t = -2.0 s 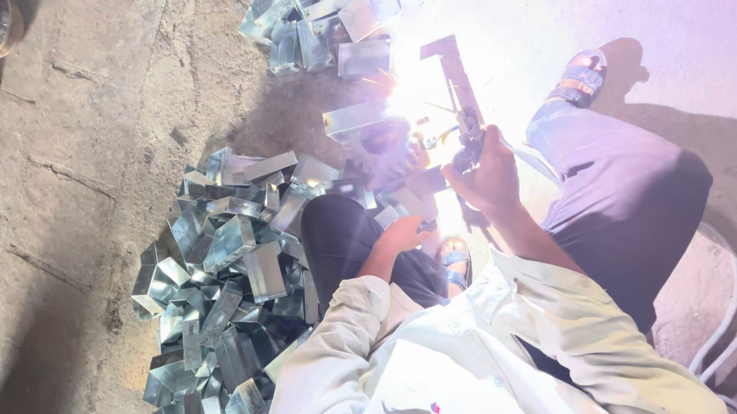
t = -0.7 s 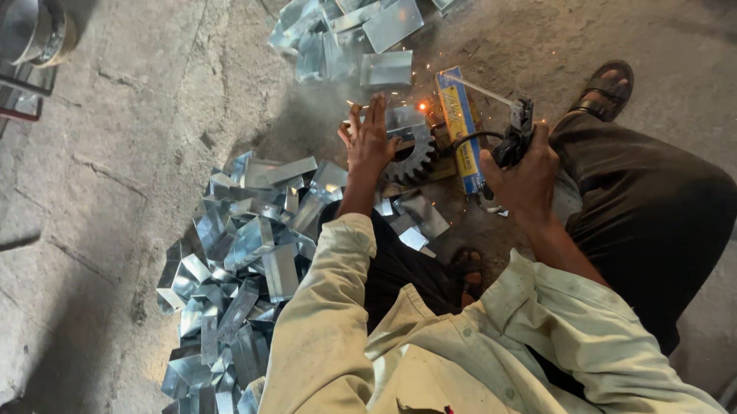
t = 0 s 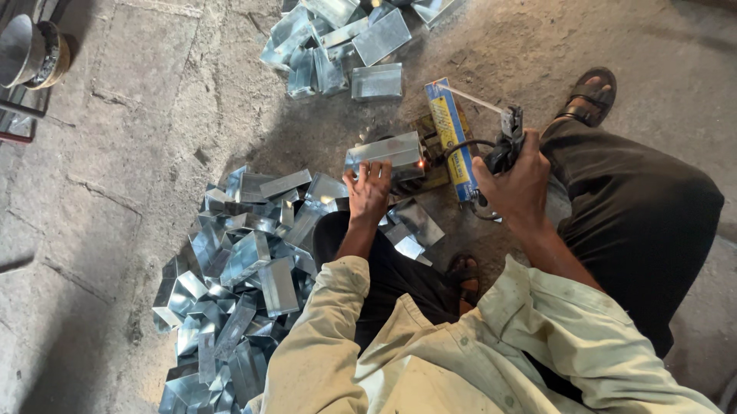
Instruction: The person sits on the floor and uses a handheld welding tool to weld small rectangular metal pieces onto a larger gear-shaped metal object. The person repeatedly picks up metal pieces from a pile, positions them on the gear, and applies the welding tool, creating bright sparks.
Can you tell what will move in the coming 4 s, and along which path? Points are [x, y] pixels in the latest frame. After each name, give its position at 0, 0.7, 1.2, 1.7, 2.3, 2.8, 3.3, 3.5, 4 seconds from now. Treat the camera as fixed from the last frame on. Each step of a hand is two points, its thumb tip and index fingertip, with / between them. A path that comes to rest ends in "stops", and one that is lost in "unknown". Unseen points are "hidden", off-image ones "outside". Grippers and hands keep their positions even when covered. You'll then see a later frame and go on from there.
welding electrode holder: [506, 144] [512, 139] [458, 169] [469, 153] [463, 169] [500, 186] [491, 154] [474, 159] [461, 166]
folded sheet metal box: [383, 155] [320, 8] stops
folded sheet metal box: [304, 224] [304, 224] [304, 224] [304, 224] [300, 233] [286, 222] [381, 142] [380, 134] [378, 133]
left hand: [377, 184]/[385, 163] [327, 62]/[277, 12] [301, 336]/[267, 341] [303, 337]/[279, 339] [315, 254]/[308, 243] [275, 235]/[274, 229] [346, 140]/[350, 137] [350, 133]/[352, 128] [343, 152]/[347, 122]
right hand: [477, 158]/[511, 141] [481, 153]/[515, 140] [439, 190]/[468, 167] [461, 177]/[477, 158] [442, 184]/[467, 171] [513, 161]/[506, 162] [457, 175]/[501, 147] [449, 187]/[485, 153] [441, 191]/[473, 153]

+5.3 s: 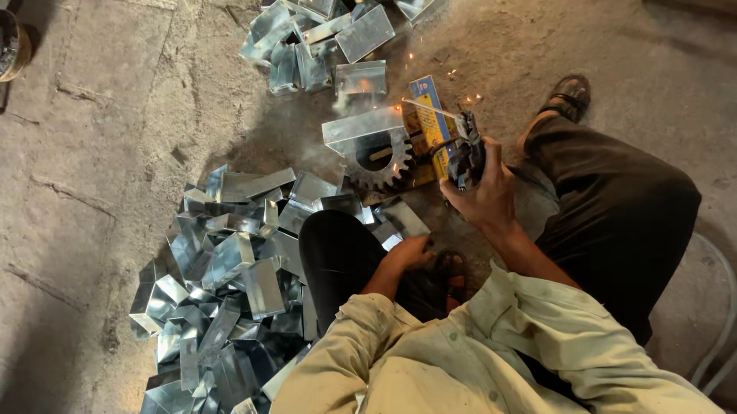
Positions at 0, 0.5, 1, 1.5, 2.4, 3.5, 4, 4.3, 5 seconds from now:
welding electrode holder: [466, 152] [463, 155] [466, 157] [482, 142] [489, 143] [459, 155] [456, 153] [455, 154] [451, 149]
folded sheet metal box: [363, 129] [363, 129] [363, 129] [363, 129] [354, 100] [349, 121] stops
left hand: [433, 255]/[430, 243] [434, 255]/[429, 242] [435, 253]/[431, 241] [435, 254]/[432, 242] [365, 118]/[345, 118] [439, 238]/[430, 229] [429, 232]/[422, 229] stops
right hand: [443, 178]/[477, 141] [442, 181]/[473, 145] [445, 183]/[471, 145] [456, 172]/[485, 150] [456, 167]/[496, 139] [442, 181]/[463, 146] [440, 181]/[466, 137] [439, 181]/[462, 140] [441, 178]/[458, 143]

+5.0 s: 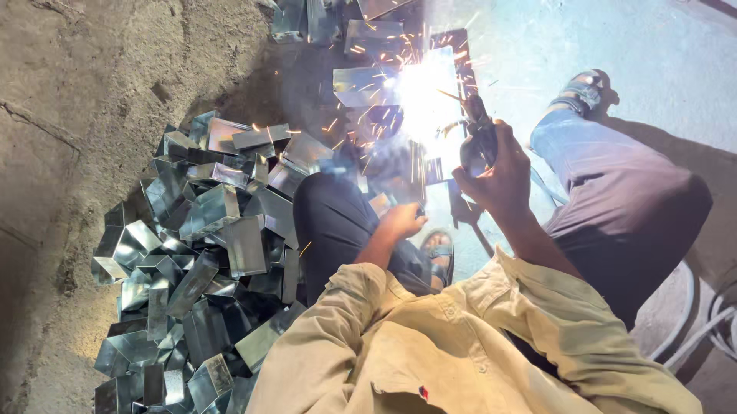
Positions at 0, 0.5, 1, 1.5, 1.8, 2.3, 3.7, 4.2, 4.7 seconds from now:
welding electrode holder: [478, 136] [507, 131] [509, 134] [505, 130] [489, 141] [491, 137] [500, 128] [518, 127] [503, 133]
folded sheet metal box: [371, 87] [385, 94] [386, 104] [387, 98] [400, 99] [398, 104] [398, 104] [405, 100] [391, 96]
left hand: [425, 220]/[418, 214] [368, 112]/[378, 116] [394, 116]/[390, 103] [398, 87]/[401, 77] [398, 99]/[396, 83] [430, 234]/[431, 226] [424, 211]/[425, 199] [401, 120]/[392, 81] [379, 101]/[371, 99]
right hand: [463, 164]/[487, 130] [474, 158]/[518, 121] [476, 160]/[519, 125] [472, 155]/[515, 118] [464, 164]/[506, 120] [465, 163]/[507, 115] [471, 158]/[513, 114] [482, 153]/[534, 111] [475, 157]/[522, 116]

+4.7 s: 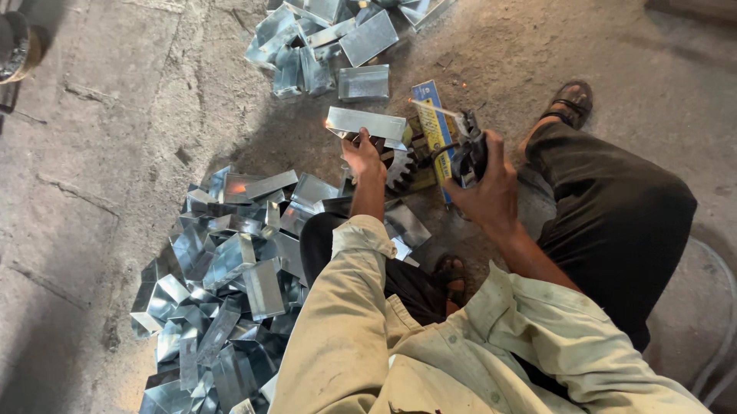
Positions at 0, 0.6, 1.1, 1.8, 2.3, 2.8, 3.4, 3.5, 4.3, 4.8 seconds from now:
welding electrode holder: [469, 149] [453, 163] [456, 162] [456, 165] [455, 163] [457, 164] [481, 140] [483, 140] [495, 132] [511, 149]
left hand: [364, 130]/[357, 129] [365, 127]/[360, 128] [367, 202]/[366, 200] [374, 199]/[373, 198] [374, 199]/[373, 197] [375, 199]/[373, 195] [369, 179]/[373, 179] [364, 160]/[371, 161] [372, 122]/[380, 113] [294, 263]/[289, 258]
right hand: [447, 174]/[483, 132] [438, 188]/[466, 143] [436, 188]/[461, 147] [438, 188]/[465, 148] [438, 189]/[466, 146] [441, 189]/[465, 147] [454, 165]/[486, 136] [454, 165]/[486, 136] [468, 157]/[505, 121] [490, 158]/[515, 127]

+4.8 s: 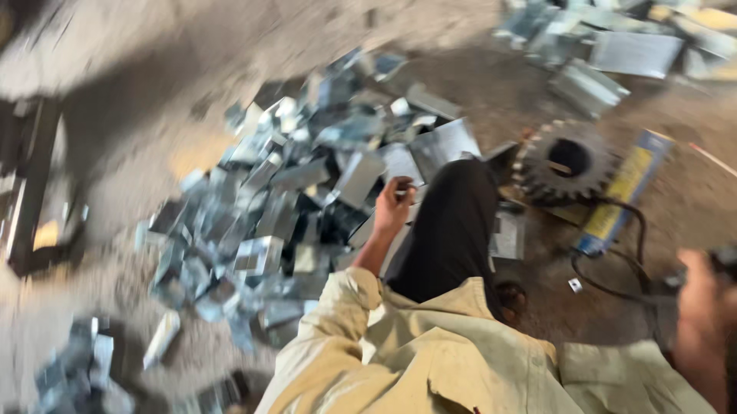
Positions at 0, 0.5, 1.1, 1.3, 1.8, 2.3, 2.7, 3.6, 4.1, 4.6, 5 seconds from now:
welding electrode holder: [708, 270] [679, 272] [668, 264] [669, 266] [677, 272] [667, 264] [663, 264] [709, 237] outside [728, 251] [714, 248]
folded sheet metal box: [258, 255] [258, 255] [258, 255] [258, 255] [273, 242] [276, 241] [282, 248] [383, 105] [604, 159] [614, 157] [601, 153]
left hand: [410, 192]/[408, 184] [339, 229]/[324, 220] [310, 226]/[294, 217] [284, 227]/[266, 224] [308, 228]/[298, 234] [308, 234]/[300, 233] [301, 221]/[298, 234] [396, 136]/[380, 137] [581, 175]/[600, 136] [587, 163]/[602, 130] [539, 207]/[542, 194]
right hand: [678, 260]/[733, 255] [678, 248]/[682, 259] [676, 237]/[669, 254] [672, 235]/[666, 252] [678, 227]/[669, 244] [672, 229]/[667, 240] [669, 223]/[663, 232] [653, 246]/[728, 234] [689, 249]/outside [677, 254]/outside [664, 252]/outside

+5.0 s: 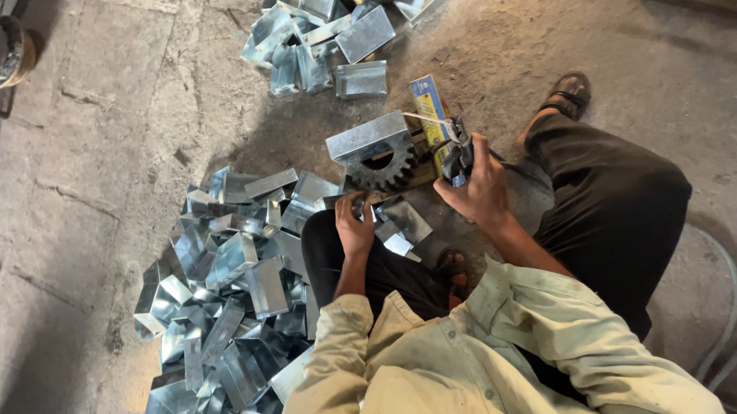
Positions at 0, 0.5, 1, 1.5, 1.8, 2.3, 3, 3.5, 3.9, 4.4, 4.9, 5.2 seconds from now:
welding electrode holder: [456, 153] [461, 151] [462, 152] [463, 149] [476, 145] [470, 144] [452, 152] [450, 155] [453, 156] [447, 159] [446, 158] [454, 146]
folded sheet metal box: [367, 138] [367, 138] [367, 138] [367, 138] [367, 138] [344, 110] [362, 121] [357, 126] stops
left hand: [368, 205]/[360, 195] [365, 199]/[361, 192] [368, 201]/[364, 193] [370, 200]/[364, 192] [349, 185]/[336, 173] [363, 123]/[339, 121] [358, 133]/[356, 139] [380, 202]/[376, 199] [375, 201]/[371, 197] stops
right hand: [439, 179]/[468, 136] [440, 179]/[472, 138] [442, 177]/[472, 137] [444, 177]/[469, 140] [451, 172]/[484, 133] [449, 167]/[482, 131] [434, 178]/[462, 133] [433, 180]/[461, 137] [437, 182]/[465, 139] [432, 187]/[458, 142] [432, 184]/[451, 151] [434, 180]/[458, 151]

